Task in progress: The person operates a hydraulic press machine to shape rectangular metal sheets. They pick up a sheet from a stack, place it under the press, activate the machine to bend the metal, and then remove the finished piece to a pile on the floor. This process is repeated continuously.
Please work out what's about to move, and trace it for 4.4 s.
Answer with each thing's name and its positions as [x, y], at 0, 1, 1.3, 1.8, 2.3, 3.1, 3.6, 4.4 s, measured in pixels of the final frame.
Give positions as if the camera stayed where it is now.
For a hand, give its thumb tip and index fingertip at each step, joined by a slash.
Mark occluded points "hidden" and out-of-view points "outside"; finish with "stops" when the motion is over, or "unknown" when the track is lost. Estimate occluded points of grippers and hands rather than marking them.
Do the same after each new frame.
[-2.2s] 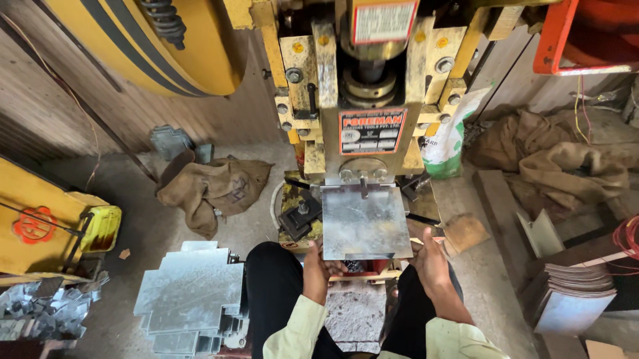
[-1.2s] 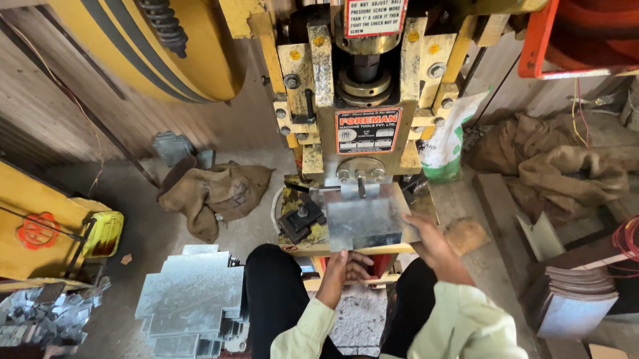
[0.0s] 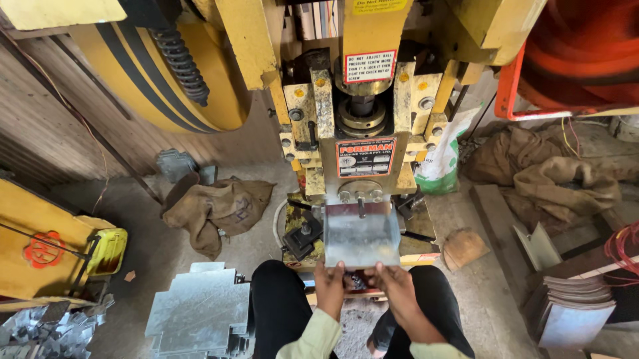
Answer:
notched galvanized metal sheet: [361, 234] [363, 220] [367, 229] [368, 240] [361, 219] [367, 221] [372, 251] hidden
left hand: [341, 264]/[333, 254] [361, 246]/[364, 251] [361, 247]/[366, 259] [325, 263]/[330, 248] [333, 245]/[326, 229] [341, 245]/[321, 227] [346, 292]/[337, 275] [313, 294]/[314, 285]
right hand: [379, 264]/[371, 270] [392, 264]/[380, 270] [419, 254]/[391, 257] [389, 261]/[406, 240] [389, 240]/[398, 223] [380, 242]/[403, 218] [406, 247]/[409, 241] outside

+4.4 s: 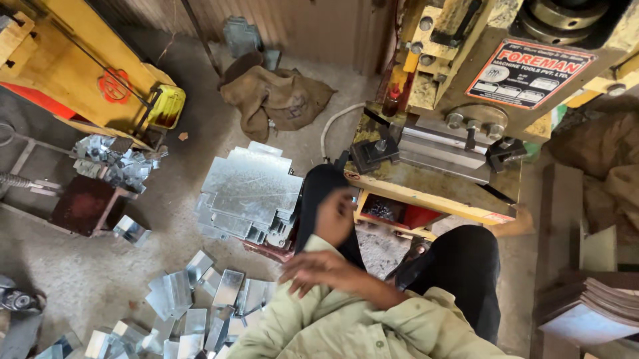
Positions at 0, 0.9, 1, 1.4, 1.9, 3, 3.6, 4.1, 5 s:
notched galvanized metal sheet: [252, 186] [252, 186] [252, 186] [241, 179] [245, 199] [227, 210] [229, 206] [225, 205] [266, 157]
left hand: [350, 204]/[354, 196] [256, 161]/[235, 144] [274, 138]/[258, 119] [284, 176]/[274, 155] [240, 226]/[222, 234] [208, 244]/[210, 249] [210, 243]/[199, 246] [209, 241]/[206, 249] [246, 190]/[232, 180]
right hand: [300, 277]/[284, 271] [382, 247]/[371, 245] [386, 246]/[375, 244] [395, 241]/[385, 240] [395, 239]/[387, 239] [393, 239]/[385, 238] [394, 238]/[386, 237] stops

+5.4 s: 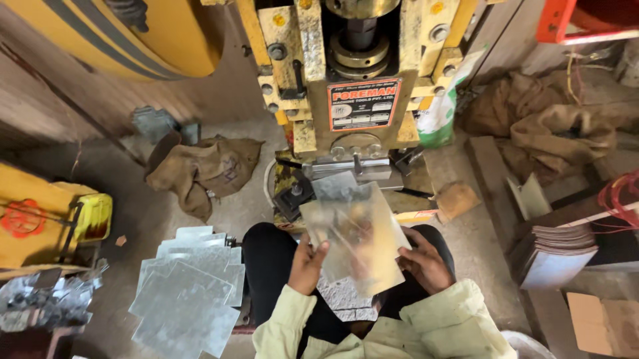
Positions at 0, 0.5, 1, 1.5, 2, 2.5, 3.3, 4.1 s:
notched galvanized metal sheet: [353, 234] [357, 213] [350, 209] [355, 190] [350, 203] [356, 212] [357, 190] [351, 195]
left hand: [326, 243]/[319, 229] [324, 242]/[328, 231] [306, 229]/[317, 224] [286, 224]/[319, 222] [317, 235]/[340, 222] [316, 228]/[321, 226] [294, 221]/[316, 219] [321, 225]/[321, 213]
right hand: [402, 248]/[394, 230] [399, 236]/[403, 216] [402, 219]/[391, 216] [423, 202]/[396, 198] [368, 273]/[358, 267] [404, 239]/[405, 222] [414, 203]/[404, 208] [363, 225]/[358, 227]

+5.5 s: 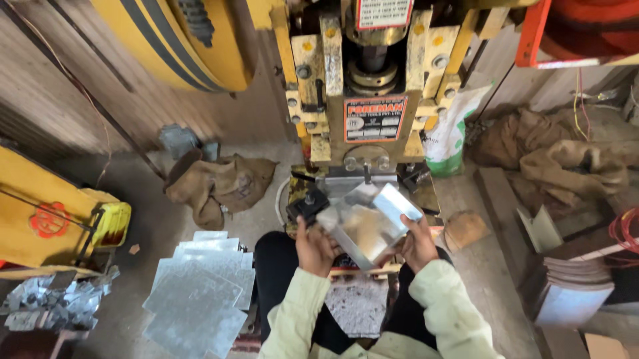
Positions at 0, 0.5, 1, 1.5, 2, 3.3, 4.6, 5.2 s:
notched galvanized metal sheet: [369, 224] [364, 193] [363, 194] [366, 199] [295, 267] hidden hidden hidden
notched galvanized metal sheet: [196, 311] [196, 311] [196, 311] [196, 311] [196, 311] [226, 265] [365, 222] [366, 222]
left hand: [307, 221]/[338, 218] [333, 215]/[327, 203] [332, 215]/[315, 206] [345, 229]/[324, 206] [337, 273]/[360, 266] [224, 294]/[215, 289] [328, 247]/[334, 242] [313, 236]/[331, 234]
right hand: [405, 218]/[399, 203] [382, 215]/[399, 188] [382, 213]/[404, 193] [393, 215]/[405, 195] [334, 264]/[329, 262] [385, 269]/[377, 263] [412, 241]/[411, 229] [429, 229]/[414, 228]

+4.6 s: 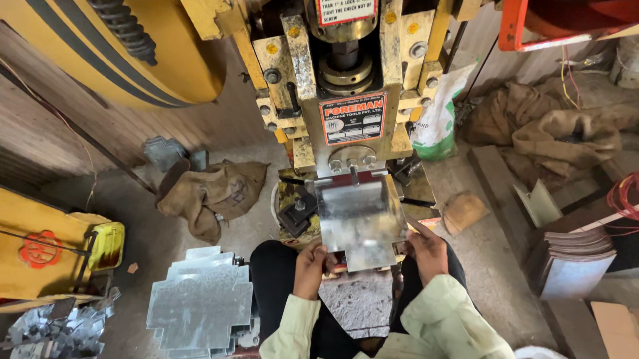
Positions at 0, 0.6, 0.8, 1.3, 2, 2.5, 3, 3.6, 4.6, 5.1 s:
notched galvanized metal sheet: [360, 219] [361, 219] [359, 204] [374, 215] [358, 228] [359, 210] [359, 210] [385, 205] [357, 206] [354, 197]
left hand: [325, 248]/[330, 242] [309, 238]/[327, 234] [301, 239]/[325, 232] [334, 250]/[351, 236] [329, 258]/[327, 248] [323, 245]/[329, 237] [307, 238]/[328, 239] [324, 244]/[345, 239] [349, 259]/[357, 253] [354, 210]/[360, 225]
right hand: [410, 235]/[407, 222] [426, 221]/[410, 221] [435, 215]/[417, 209] [383, 285]/[376, 280] [407, 253]/[405, 234] [409, 229]/[406, 219] [418, 218]/[412, 214] [416, 214]/[412, 208] [373, 237]/[372, 238] [411, 235]/[390, 244]

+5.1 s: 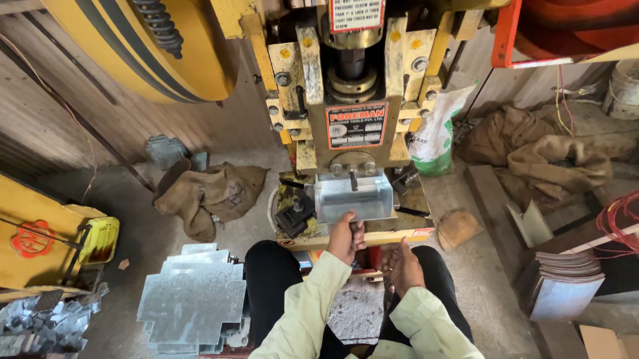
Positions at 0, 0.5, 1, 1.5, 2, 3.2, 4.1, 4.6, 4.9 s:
notched galvanized metal sheet: [353, 199] [364, 231] [358, 196] [357, 193] [369, 205] hidden hidden hidden hidden
notched galvanized metal sheet: [192, 302] [192, 302] [192, 302] [192, 302] [192, 302] [198, 292] [273, 292] [347, 255] [355, 233]
left hand: [353, 212]/[357, 227] [303, 229]/[328, 227] [329, 218]/[321, 203] [329, 213]/[314, 213] [340, 246]/[327, 216] [248, 320]/[224, 303] [218, 273]/[218, 269] [302, 250]/[307, 239] [322, 261]/[323, 254]
right hand: [406, 240]/[385, 248] [399, 223]/[401, 207] [376, 216]/[393, 192] [376, 211]/[395, 191] [396, 219]/[403, 205] [351, 275]/[343, 273] [358, 305]/[344, 276] [395, 270]/[388, 255] [399, 252]/[394, 238]

